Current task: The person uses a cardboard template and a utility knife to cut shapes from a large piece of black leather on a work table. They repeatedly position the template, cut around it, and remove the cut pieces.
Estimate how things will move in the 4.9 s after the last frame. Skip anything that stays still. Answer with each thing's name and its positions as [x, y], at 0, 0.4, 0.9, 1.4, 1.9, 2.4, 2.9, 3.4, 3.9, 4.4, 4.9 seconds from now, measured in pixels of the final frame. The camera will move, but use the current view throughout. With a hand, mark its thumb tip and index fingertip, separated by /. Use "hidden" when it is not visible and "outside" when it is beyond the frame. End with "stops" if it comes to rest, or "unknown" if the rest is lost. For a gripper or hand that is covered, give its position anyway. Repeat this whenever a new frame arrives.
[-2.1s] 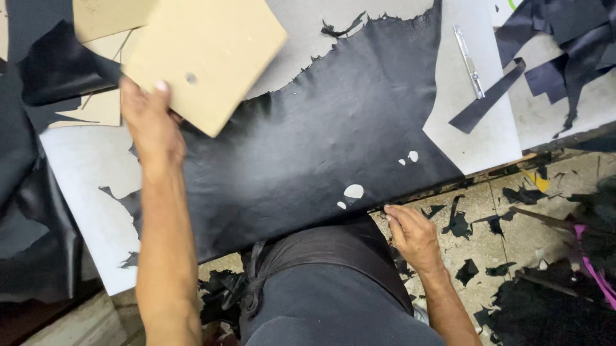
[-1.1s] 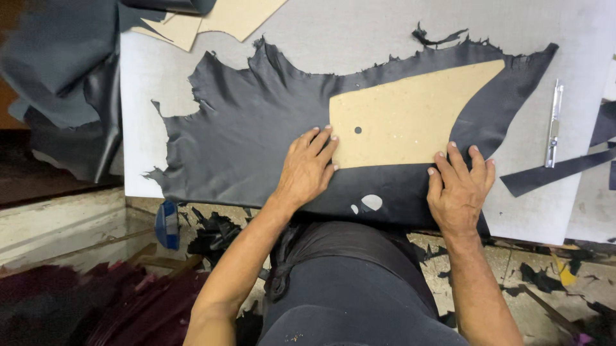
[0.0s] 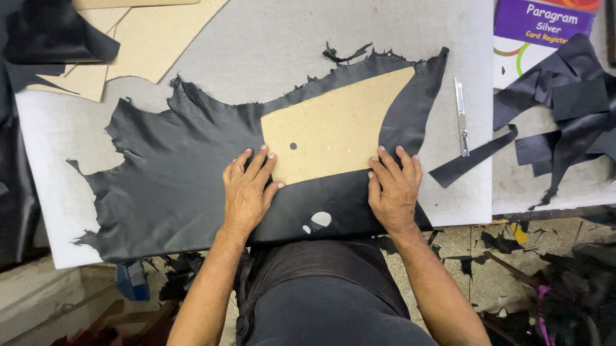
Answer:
silver utility knife: [462, 117] [462, 117] [436, 83] [289, 112] [353, 92] [461, 64] [412, 75] [446, 73] [419, 85] [416, 105] [383, 171]
left hand: [281, 184]/[272, 156] [279, 177]/[264, 150] [348, 161]/[324, 124] [351, 166]/[331, 131] [344, 167]/[329, 126] [350, 156]/[328, 127] [373, 129]/[393, 87] [353, 138]/[389, 93] [371, 116]/[408, 81] [362, 123]/[409, 83] [374, 113]/[411, 78]
right hand: [375, 174]/[374, 161] [438, 136]/[447, 122] [445, 105]/[444, 89] [314, 114]/[292, 106] [388, 100]/[360, 89] [481, 81]/[473, 65] [442, 82]/[424, 75] [470, 76]/[448, 67] [431, 107]/[425, 88] [413, 123]/[418, 111] [382, 191]/[385, 172]

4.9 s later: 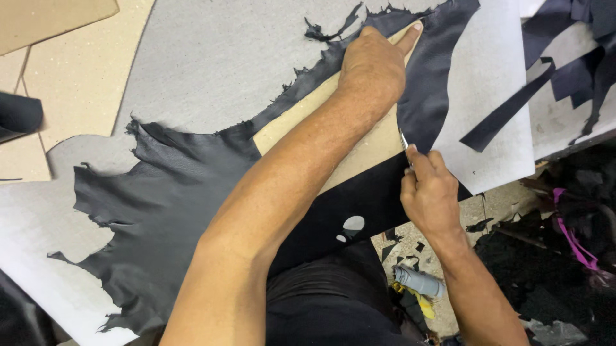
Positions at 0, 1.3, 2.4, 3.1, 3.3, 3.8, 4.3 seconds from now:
silver utility knife: [406, 146] [281, 153] [313, 200] [417, 143] [404, 151] [395, 145] [385, 139]
left hand: [378, 79]/[414, 22] [328, 94]/[313, 101] [300, 134]/[331, 89] [289, 158]/[313, 107] [322, 172]/[309, 108] unknown
right hand: [412, 170]/[410, 148] [283, 162]/[277, 137] [347, 212]/[316, 197] [448, 146]/[425, 135] [433, 166]/[418, 149] [402, 139]/[408, 123] [406, 134]/[407, 123]

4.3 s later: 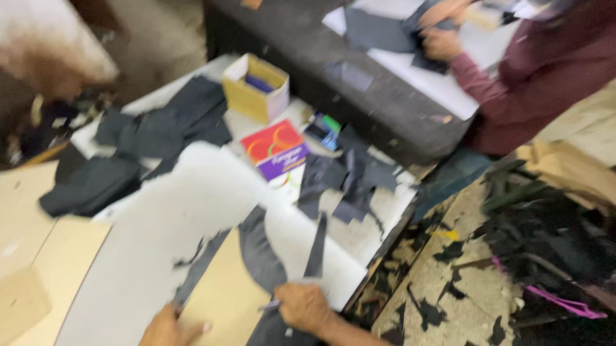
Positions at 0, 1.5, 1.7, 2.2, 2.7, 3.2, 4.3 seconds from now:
silver utility knife: [271, 307] [258, 225] [261, 223] [278, 249] [299, 280] outside outside
tapered black leather panel: hidden [183, 323] [172, 328] [268, 299] [254, 309] [254, 309] hidden
left hand: [208, 323]/[182, 315] [234, 264]/[234, 259] [215, 298]/[211, 292] outside/[198, 345] outside outside outside
right hand: [286, 295]/[281, 287] [258, 231]/[270, 231] [253, 230]/[257, 219] [247, 253]/[244, 246] [284, 280]/[285, 270] outside outside

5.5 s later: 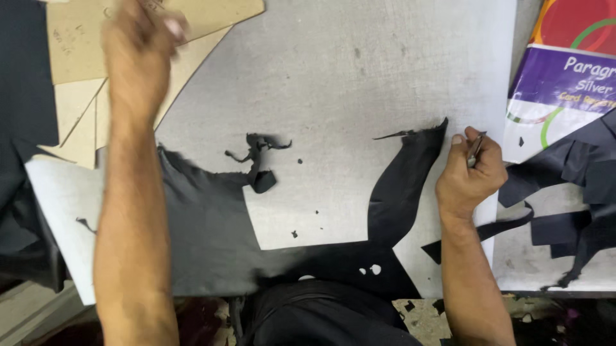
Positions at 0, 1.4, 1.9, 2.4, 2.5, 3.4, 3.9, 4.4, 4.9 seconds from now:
short tapered cardboard template with hole: [197, 13] [11, 215] outside outside outside hidden hidden hidden hidden
silver utility knife: [475, 151] [323, 264] [319, 253] [316, 243] [315, 241] [428, 167] [436, 184] [443, 200] [450, 215]
large black leather hide: [212, 240] [212, 240] [212, 240] [212, 240] [212, 240] [229, 226] [225, 239] [260, 202] [270, 199]
right hand: [460, 140]/[467, 136] [317, 265]/[318, 257] unknown

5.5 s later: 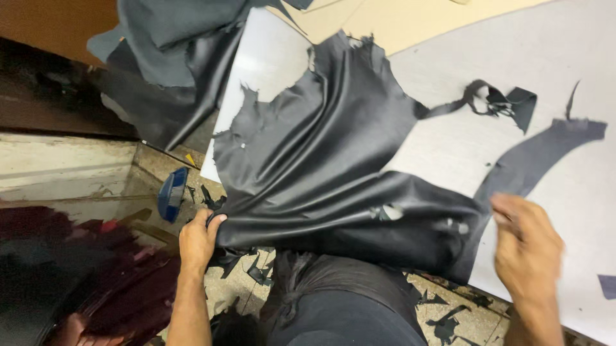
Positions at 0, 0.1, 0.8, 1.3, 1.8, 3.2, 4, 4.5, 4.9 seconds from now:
silver utility knife: [455, 173] [426, 151] [522, 233] hidden hidden [498, 289] [575, 284] [550, 291] [421, 211]
large black leather hide: [346, 173] [323, 175] [356, 201] [347, 227] [470, 219] [423, 146] [422, 160] [406, 155] [406, 155]
left hand: [223, 215]/[211, 215] [213, 208]/[200, 209] [282, 194]/[287, 168] [307, 165]/[302, 130] [278, 134]/[267, 138] [254, 135]/[241, 136] [410, 165]/[388, 120] [566, 285]/[601, 248] [329, 142]/[319, 101]
right hand: [505, 218]/[498, 207] [418, 153]/[421, 135] [526, 243]/[540, 249] outside outside [484, 283]/[492, 293] [554, 277]/[558, 290] [528, 283]/[527, 282] [415, 217]/[423, 216]

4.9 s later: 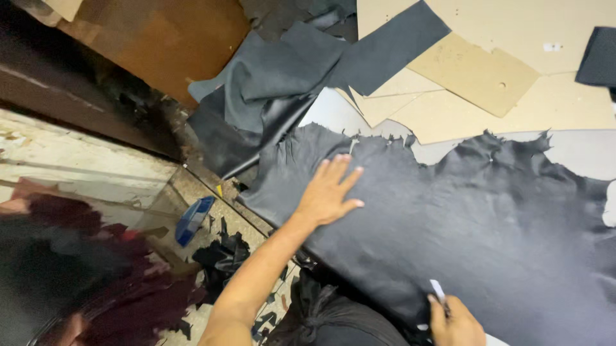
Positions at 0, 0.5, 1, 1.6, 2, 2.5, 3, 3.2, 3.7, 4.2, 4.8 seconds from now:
silver utility knife: [440, 294] [401, 227] [585, 153] [531, 155] [529, 151] outside outside outside outside outside hidden
long curved cardboard template: [390, 96] [390, 96] [390, 96] [413, 58] [390, 64] [380, 92] [215, 85] [191, 114] [231, 136] [335, 239] [472, 343]
small brown rectangular cardboard template: [474, 74] [474, 74] [474, 74] [463, 56] [436, 46] hidden hidden hidden hidden hidden hidden
left hand: [364, 206]/[361, 169] [386, 143]/[391, 122] [408, 119]/[421, 92] [398, 56]/[396, 57] [372, 82]/[382, 60] [358, 83]/[357, 79] [168, 91]/[188, 85] [118, 114]/[139, 103] [172, 170]/[173, 148] [268, 230]/[270, 210] [317, 283]/[323, 275]
right hand: [433, 299]/[441, 300] [400, 224]/[407, 228] [556, 147]/[556, 151] [510, 146]/[501, 151] [504, 144]/[494, 151] [418, 336]/[414, 330] outside outside outside/[409, 345] outside outside

